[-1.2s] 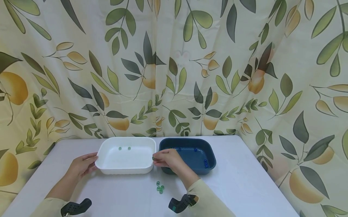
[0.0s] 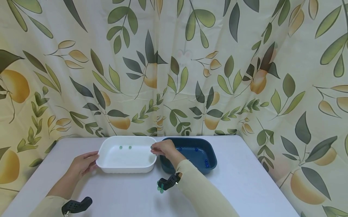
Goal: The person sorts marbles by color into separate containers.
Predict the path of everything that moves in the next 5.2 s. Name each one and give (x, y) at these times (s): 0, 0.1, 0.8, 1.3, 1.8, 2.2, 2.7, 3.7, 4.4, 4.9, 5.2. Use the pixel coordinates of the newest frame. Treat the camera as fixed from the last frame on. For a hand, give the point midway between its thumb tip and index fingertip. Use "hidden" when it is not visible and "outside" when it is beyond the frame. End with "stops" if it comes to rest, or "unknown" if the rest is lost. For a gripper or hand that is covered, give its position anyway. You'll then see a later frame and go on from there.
right hand: (158, 146) (158, 146) (158, 147) (159, 150) (161, 154) (163, 157) (168, 165) (172, 180) (169, 183) stops

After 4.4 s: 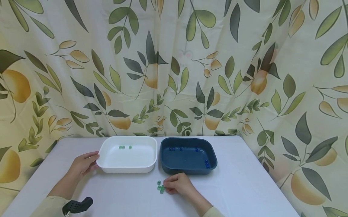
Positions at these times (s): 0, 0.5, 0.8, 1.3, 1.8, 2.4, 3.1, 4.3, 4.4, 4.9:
green glass marble: (163, 187) (163, 187) (163, 187) (163, 187) (163, 187) (164, 184) (164, 178) (155, 153) (156, 153) (156, 151)
right hand: (170, 183) (169, 185) (168, 186) (169, 186) (169, 186) (170, 183) (169, 173) (160, 149) (161, 149) (162, 146)

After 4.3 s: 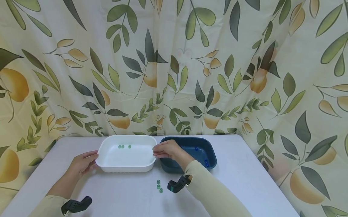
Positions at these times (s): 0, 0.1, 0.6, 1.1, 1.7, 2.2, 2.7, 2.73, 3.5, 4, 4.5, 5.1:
green glass marble: (154, 153) (155, 153) (154, 151) (151, 149) (128, 149) stops
right hand: (160, 149) (160, 148) (161, 146) (161, 144) (160, 145) (163, 147) (164, 149) (165, 149) (168, 154) (170, 163) (173, 173) (170, 185)

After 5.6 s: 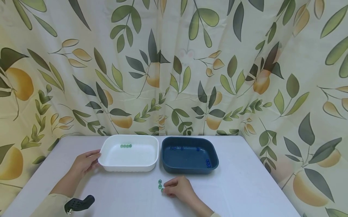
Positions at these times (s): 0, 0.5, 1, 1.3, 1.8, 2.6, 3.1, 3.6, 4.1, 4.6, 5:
green glass marble: (163, 190) (163, 190) (162, 190) (163, 189) (163, 188) (162, 181) (160, 170) (158, 161) (154, 155) (149, 151) (149, 150)
right hand: (170, 189) (169, 190) (169, 190) (169, 190) (170, 187) (168, 180) (166, 167) (164, 158) (161, 153) (157, 150) (157, 149)

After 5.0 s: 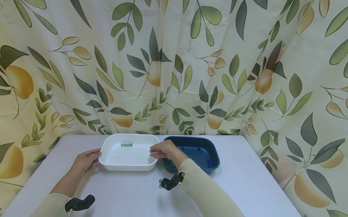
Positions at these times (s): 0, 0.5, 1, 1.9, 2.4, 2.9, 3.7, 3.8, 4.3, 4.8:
green glass marble: (151, 151) (133, 145) stops
right hand: (157, 149) (157, 149) (157, 149) (165, 151) (169, 159) (171, 167) (170, 176) (170, 176) (168, 177) (166, 180)

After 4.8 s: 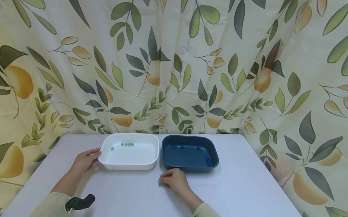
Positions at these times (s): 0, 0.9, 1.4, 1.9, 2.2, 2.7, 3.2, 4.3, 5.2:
green glass marble: (160, 180) (160, 180) (160, 180) (160, 179) (160, 179) (160, 179) (159, 178) (154, 161) (151, 151)
right hand: (166, 179) (166, 179) (166, 179) (166, 178) (166, 177) (166, 177) (165, 177) (159, 157) (157, 148)

